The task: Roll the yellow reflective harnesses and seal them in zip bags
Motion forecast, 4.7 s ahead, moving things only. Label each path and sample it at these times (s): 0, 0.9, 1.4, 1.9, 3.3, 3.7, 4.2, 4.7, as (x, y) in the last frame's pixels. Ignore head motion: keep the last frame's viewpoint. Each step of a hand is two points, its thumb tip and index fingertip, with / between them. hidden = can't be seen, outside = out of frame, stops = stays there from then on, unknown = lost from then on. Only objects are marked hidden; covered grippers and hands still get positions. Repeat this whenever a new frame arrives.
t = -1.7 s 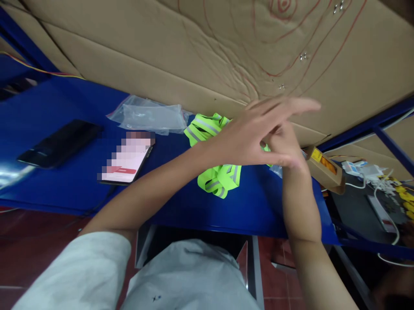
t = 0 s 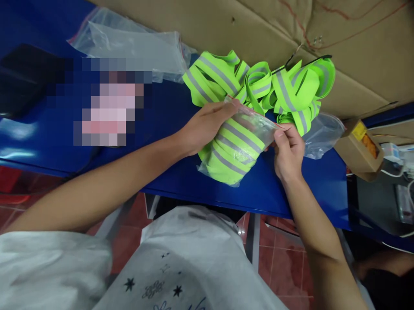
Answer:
zip bag with rolled yellow harness: (235, 146) (237, 152) (236, 156) (234, 163) (236, 175) (236, 173) (237, 173) (244, 164)
left hand: (241, 100)/(252, 119) (248, 109)/(246, 126) (247, 116)/(245, 123) (252, 127)/(247, 131) (258, 142)/(250, 144) (256, 144)/(251, 143) (255, 138)/(250, 144) (253, 125)/(250, 138)
right hand: (275, 131)/(273, 136) (270, 133)/(269, 137) (270, 130)/(264, 143) (266, 140)/(268, 156) (246, 149)/(248, 149) (250, 146)/(250, 144) (249, 149)/(249, 149) (272, 134)/(268, 147)

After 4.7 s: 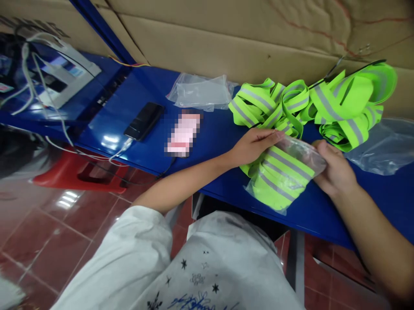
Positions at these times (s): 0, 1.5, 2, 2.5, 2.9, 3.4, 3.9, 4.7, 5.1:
zip bag with rolled yellow harness: (282, 174) hidden (147, 80) stops
yellow reflective harness with black buckle: (290, 108) (290, 108) (290, 108) (290, 108) (290, 108) (276, 145) (311, 137) (306, 143) (390, 107)
right hand: (313, 145)/(309, 158) (324, 135)/(314, 142) (314, 139)/(308, 143) (302, 147)/(296, 152) (296, 147)/(291, 153) (290, 166)/(266, 159) (381, 129)/(370, 132) (314, 151)/(315, 145) unknown

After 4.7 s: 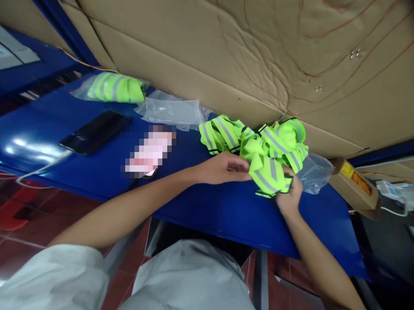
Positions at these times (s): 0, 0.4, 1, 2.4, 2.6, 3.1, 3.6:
yellow reflective harness with black buckle: (267, 171) (312, 153) (256, 188) (251, 185) (247, 181) (256, 191) (252, 190)
left hand: (254, 182)/(252, 181) (247, 170)/(245, 167) (247, 160)/(251, 158) (224, 202)/(230, 206) (227, 201)/(232, 205) (263, 229)/(277, 221) (250, 205)/(254, 202)
right hand: (272, 177)/(272, 172) outside (280, 160)/(290, 130) (282, 209)/(290, 188) (257, 222)/(255, 202) (269, 217)/(265, 208) (254, 220)/(261, 189)

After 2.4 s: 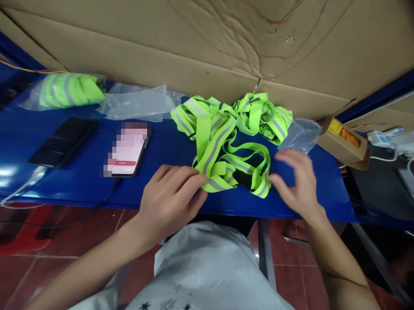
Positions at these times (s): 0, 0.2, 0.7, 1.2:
yellow reflective harness with black buckle: (226, 159) (226, 157) (235, 164) (233, 165)
left hand: (202, 181)/(207, 183) (203, 179)/(205, 181) (244, 198)/(256, 188) (234, 179)/(236, 175)
right hand: (265, 177)/(269, 155) (246, 194)/(242, 177) (249, 186)/(248, 179) (240, 192)/(240, 162)

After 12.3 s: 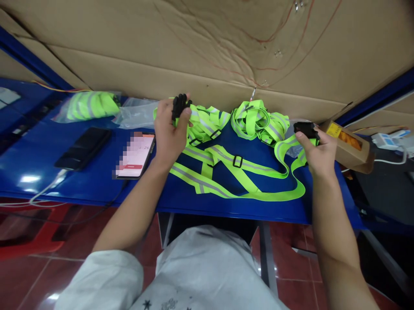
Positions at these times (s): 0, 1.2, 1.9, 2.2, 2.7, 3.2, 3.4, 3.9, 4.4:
yellow reflective harness with black buckle: (233, 171) (231, 172) (231, 172) (231, 172) (239, 169) (259, 131) (249, 134) (246, 133) (245, 128)
right hand: (295, 134)/(296, 131) (269, 155)/(258, 142) (262, 159)/(251, 145) (259, 160)/(248, 146) (248, 171)/(260, 119) (293, 93)/outside (305, 63)/(319, 8) (291, 86)/(272, 55) (261, 74)/(261, 85)

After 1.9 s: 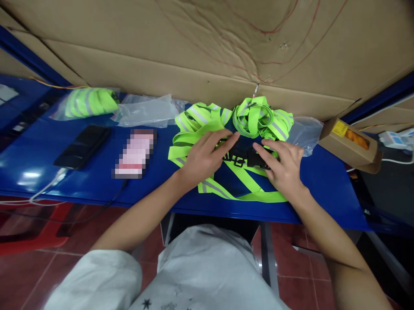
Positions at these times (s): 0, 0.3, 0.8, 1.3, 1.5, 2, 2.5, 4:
yellow reflective harness with black buckle: (233, 172) (233, 172) (242, 170) (266, 130) (253, 133) (251, 132) (249, 126) (261, 126)
left hand: (217, 146)/(243, 133) (224, 151)/(247, 140) (222, 138)/(246, 125) (288, 70)/outside (304, 32)/(304, 26) (315, 47)/(287, 66) (292, 72)/(288, 48) (314, 107)/(314, 111)
right hand: (266, 158)/(254, 144) (262, 159)/(251, 145) (251, 172)/(264, 116) unknown

